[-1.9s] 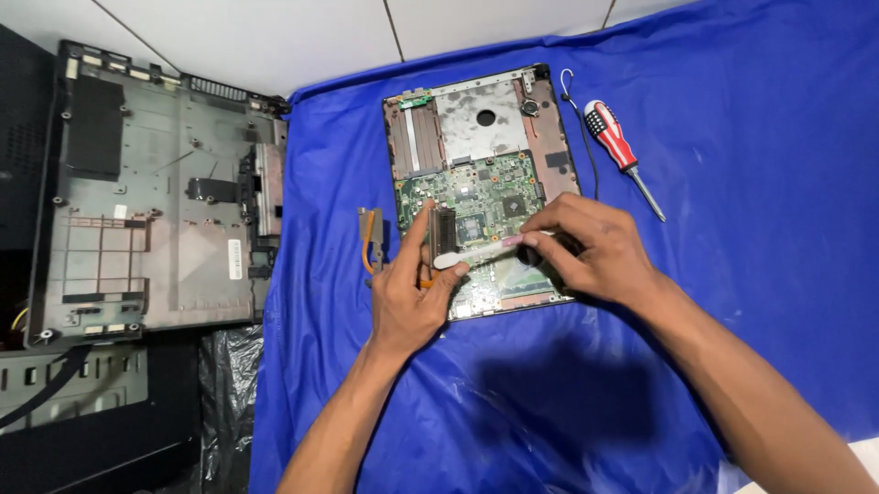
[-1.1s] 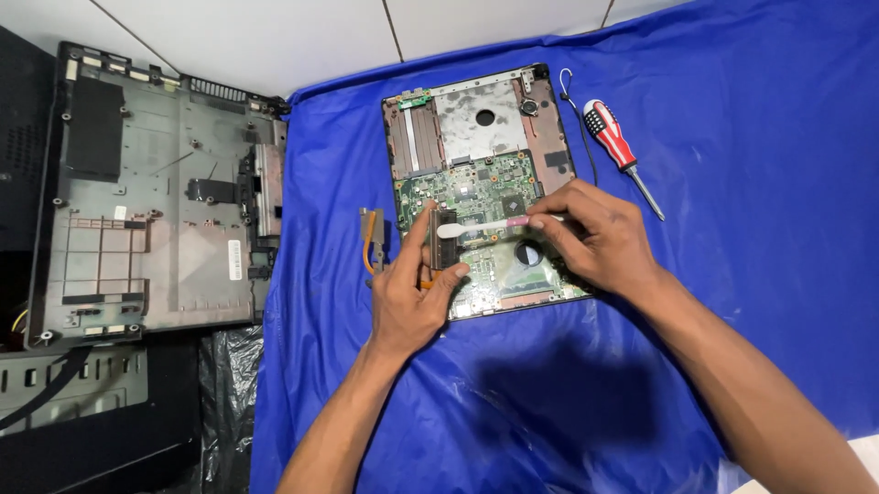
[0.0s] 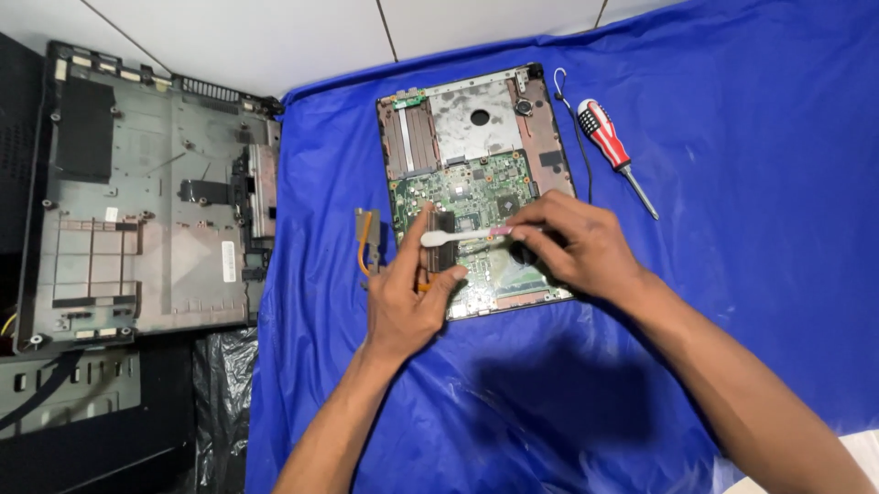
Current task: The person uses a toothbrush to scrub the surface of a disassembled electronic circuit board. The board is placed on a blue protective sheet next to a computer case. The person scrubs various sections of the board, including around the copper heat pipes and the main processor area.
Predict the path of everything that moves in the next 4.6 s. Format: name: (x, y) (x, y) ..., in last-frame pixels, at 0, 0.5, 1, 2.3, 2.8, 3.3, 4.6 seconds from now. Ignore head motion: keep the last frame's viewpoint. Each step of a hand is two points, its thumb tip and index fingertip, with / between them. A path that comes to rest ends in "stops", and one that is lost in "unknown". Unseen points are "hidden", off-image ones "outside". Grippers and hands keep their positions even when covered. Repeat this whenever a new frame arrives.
white and pink toothbrush: (490, 232) (492, 233) (506, 226) (501, 234) (536, 182) (571, 162) (565, 166)
heatsink with copper heat pipe: (397, 255) (399, 255) (391, 253) (396, 256) (339, 249) (333, 253) (325, 252)
left hand: (464, 270)/(423, 207) (467, 272)/(429, 209) (458, 268)/(420, 206) (463, 264)/(429, 206) (405, 239)/(374, 195) (398, 234)/(359, 191) (396, 241)/(390, 207)
right hand: (507, 231)/(507, 224) (510, 232)/(507, 228) (523, 219)/(521, 215) (517, 225)/(521, 223) (551, 182)/(563, 178) (588, 159)/(605, 161) (590, 184)/(595, 186)

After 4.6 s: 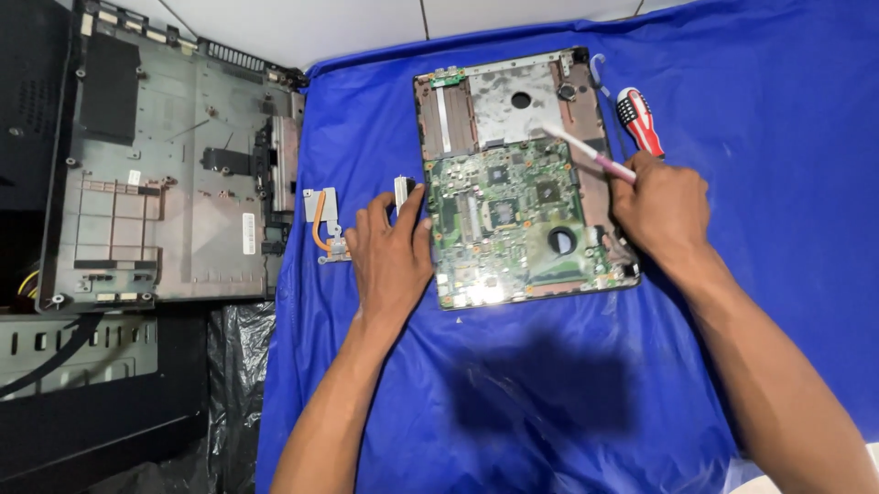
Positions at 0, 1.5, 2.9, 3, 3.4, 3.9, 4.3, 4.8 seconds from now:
white and pink toothbrush: (599, 159) (593, 159) (414, 202) (422, 205) (412, 219) (413, 266) (419, 266) (413, 285)
left hand: (425, 226)/(422, 191) (452, 234)/(427, 196) (404, 215)/(399, 192) (411, 221)/(409, 216) (399, 229)/(401, 228) (402, 271)/(404, 264) (408, 272)/(411, 265) (414, 291)/(416, 282)
right hand: (623, 179)/(628, 181) (612, 157)/(623, 155) (570, 189)/(575, 160) (560, 196)/(568, 158) (560, 202)/(570, 154) stops

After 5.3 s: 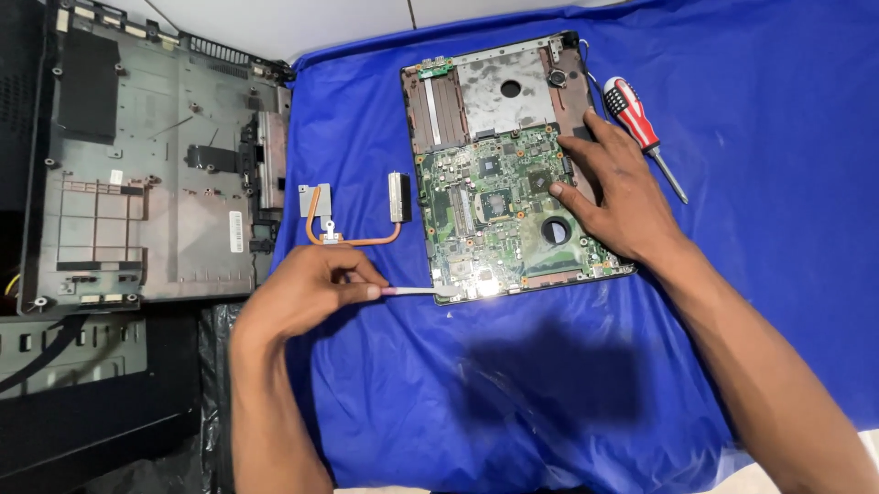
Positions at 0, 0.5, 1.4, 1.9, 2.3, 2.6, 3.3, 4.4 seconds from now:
white and pink toothbrush: (393, 291) (381, 273) (399, 259) (436, 275) (456, 269) (460, 262) (443, 274) (461, 288)
left hand: (383, 298)/(386, 291) (372, 281)/(375, 270) (392, 267)/(393, 258) (425, 281)/(429, 275) (444, 276)/(447, 272) (450, 269)/(452, 267) (431, 276)/(433, 274) (455, 293)/(457, 289)

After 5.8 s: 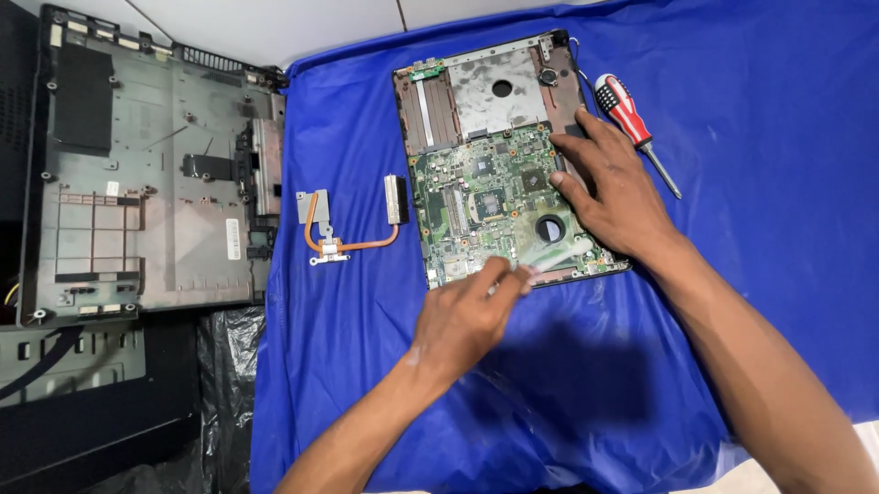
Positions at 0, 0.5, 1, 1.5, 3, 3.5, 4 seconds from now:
white and pink toothbrush: (533, 268) (505, 290) (445, 298) (433, 292) (421, 265) (404, 261) (418, 259)
left hand: (524, 281)/(520, 280) (497, 297)/(494, 294) (438, 296)/(435, 298) (425, 290)/(425, 288) (408, 270)/(410, 268) (392, 267)/(393, 265) (405, 267)/(408, 262)
right hand: (553, 176)/(554, 137) (576, 160)/(563, 131) (570, 162)/(559, 135) stops

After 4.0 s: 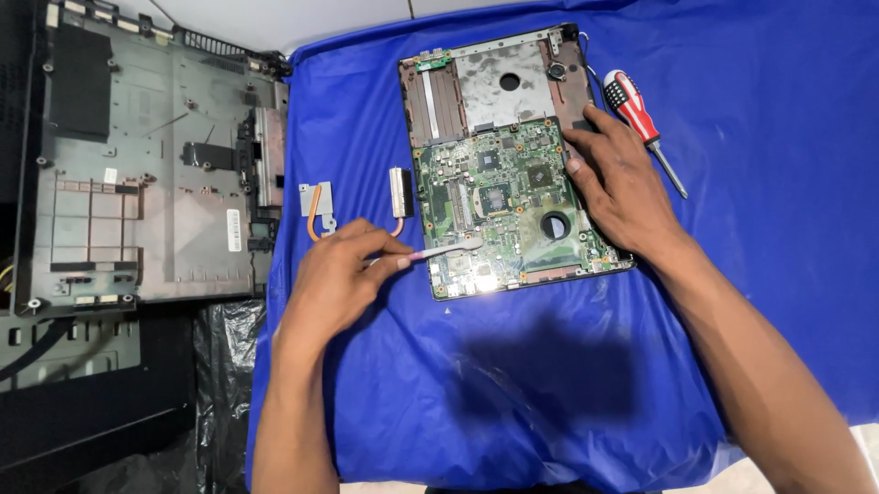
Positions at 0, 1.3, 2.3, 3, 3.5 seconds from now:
white and pink toothbrush: (420, 254) (467, 250) (439, 219) (424, 203) (410, 205)
left hand: (407, 262)/(410, 256) (459, 258)/(461, 257) (431, 231)/(434, 229) (416, 219)/(419, 217) (403, 219)/(403, 215)

